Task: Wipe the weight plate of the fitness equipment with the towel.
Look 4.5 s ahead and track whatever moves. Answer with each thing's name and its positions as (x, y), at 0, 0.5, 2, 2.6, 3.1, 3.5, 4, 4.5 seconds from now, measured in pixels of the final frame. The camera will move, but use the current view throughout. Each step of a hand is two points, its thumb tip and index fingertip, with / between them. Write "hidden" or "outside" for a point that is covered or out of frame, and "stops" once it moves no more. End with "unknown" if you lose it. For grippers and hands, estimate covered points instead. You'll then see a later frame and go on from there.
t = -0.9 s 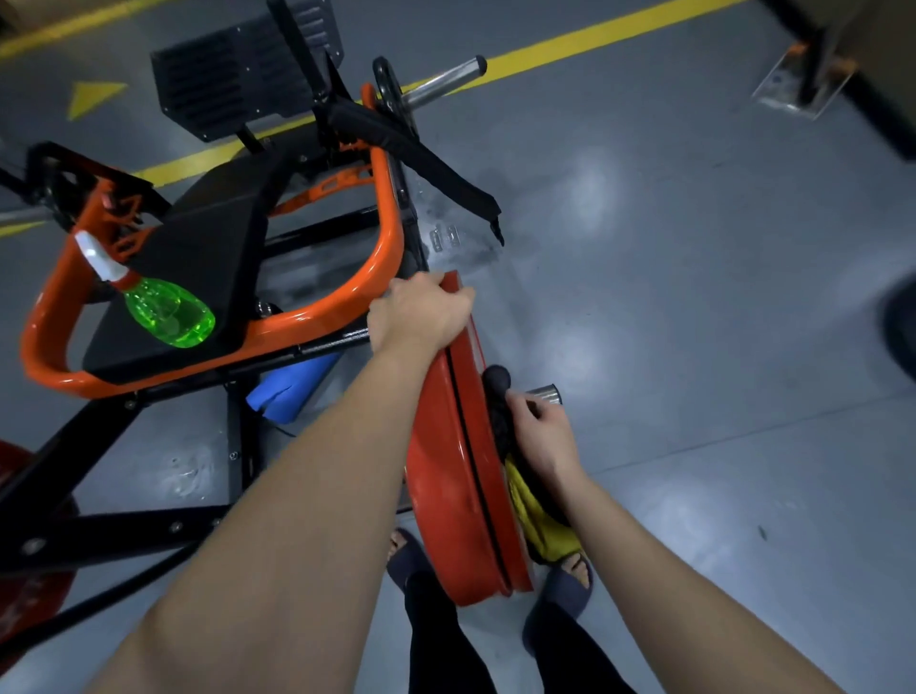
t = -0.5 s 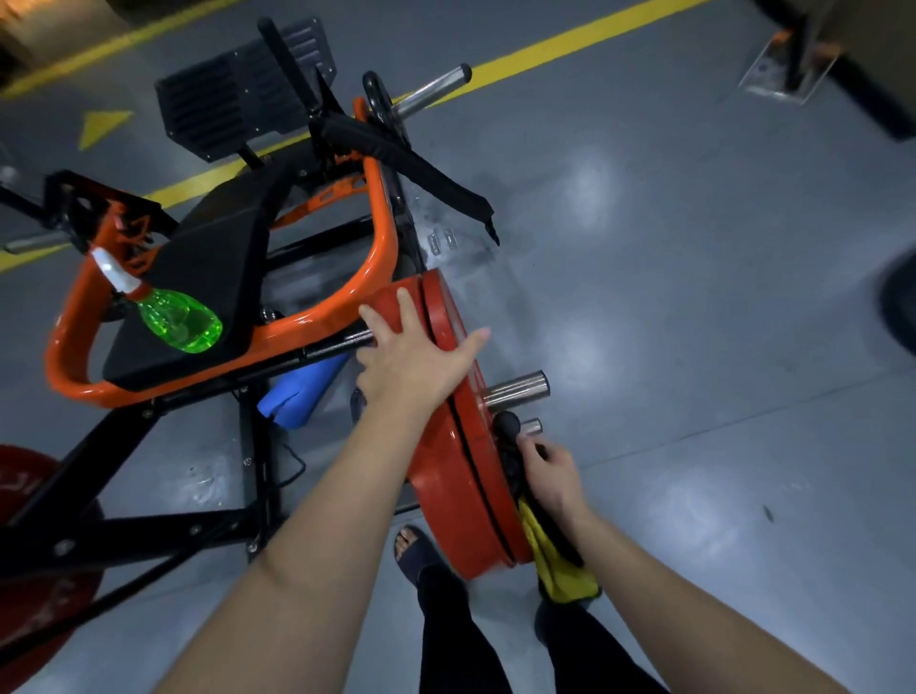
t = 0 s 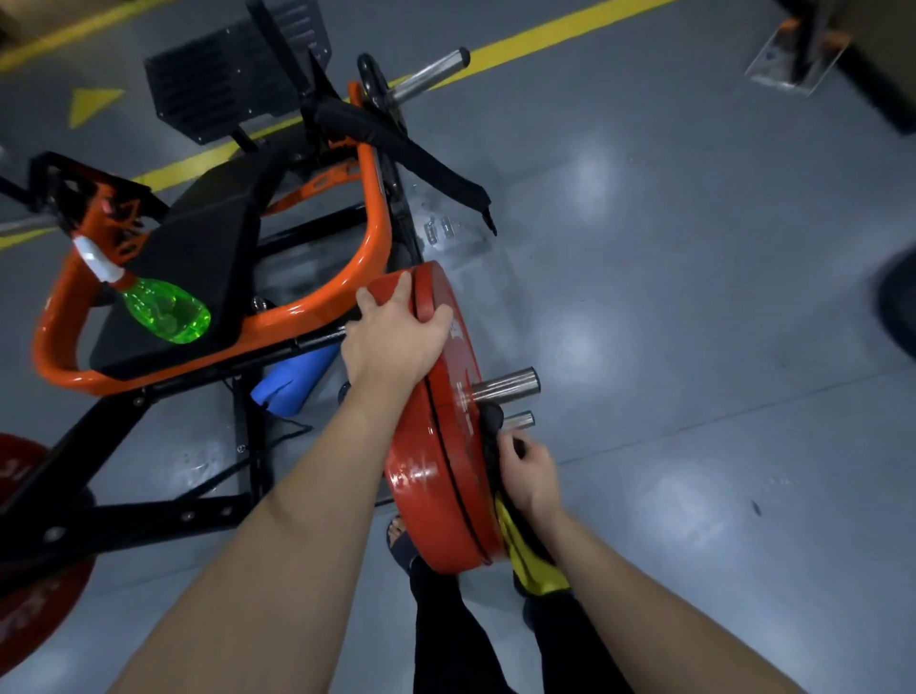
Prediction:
black and yellow towel: (518, 515) (517, 493) (521, 527) (520, 525) (520, 485) (467, 364) (18, 369) outside
red weight plates: (444, 426) (440, 427) (439, 426) (447, 433) (451, 433) (426, 389) stops
left hand: (441, 309)/(403, 271) (438, 268)/(414, 276) (440, 273)/(437, 252) (439, 295)/(413, 271) (444, 325)/(389, 280) (386, 252)/(380, 255) outside/(39, 287) outside
right hand: (497, 429)/(491, 456) (499, 418)/(488, 441) (498, 437)/(492, 468) (511, 446)/(508, 474) (503, 400)/(494, 424) (455, 260)/(441, 276) outside (11, 322)/(110, 270)

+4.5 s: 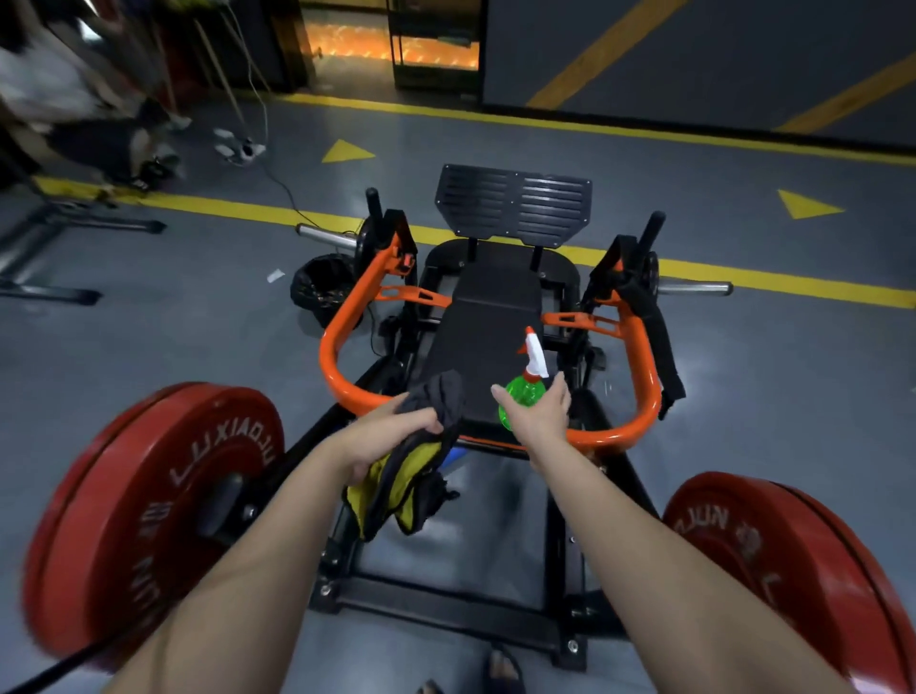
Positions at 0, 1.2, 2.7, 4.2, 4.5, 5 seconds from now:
black and yellow towel: (408, 461) (68, 367) outside (250, 181) (299, 218) (312, 255)
green spray bottle: (524, 389) (256, 369) (90, 245) (272, 241) (285, 279) (288, 311)
left hand: (440, 429)/(446, 414) (62, 364)/(67, 339) outside (252, 171)/(257, 174) (298, 208)/(304, 216) (300, 256)/(306, 259)
right hand: (496, 386)/(561, 376) (199, 323)/(207, 333) (11, 189)/(21, 197) (258, 207)/(267, 212) (276, 252)/(281, 254) (284, 286)/(286, 292)

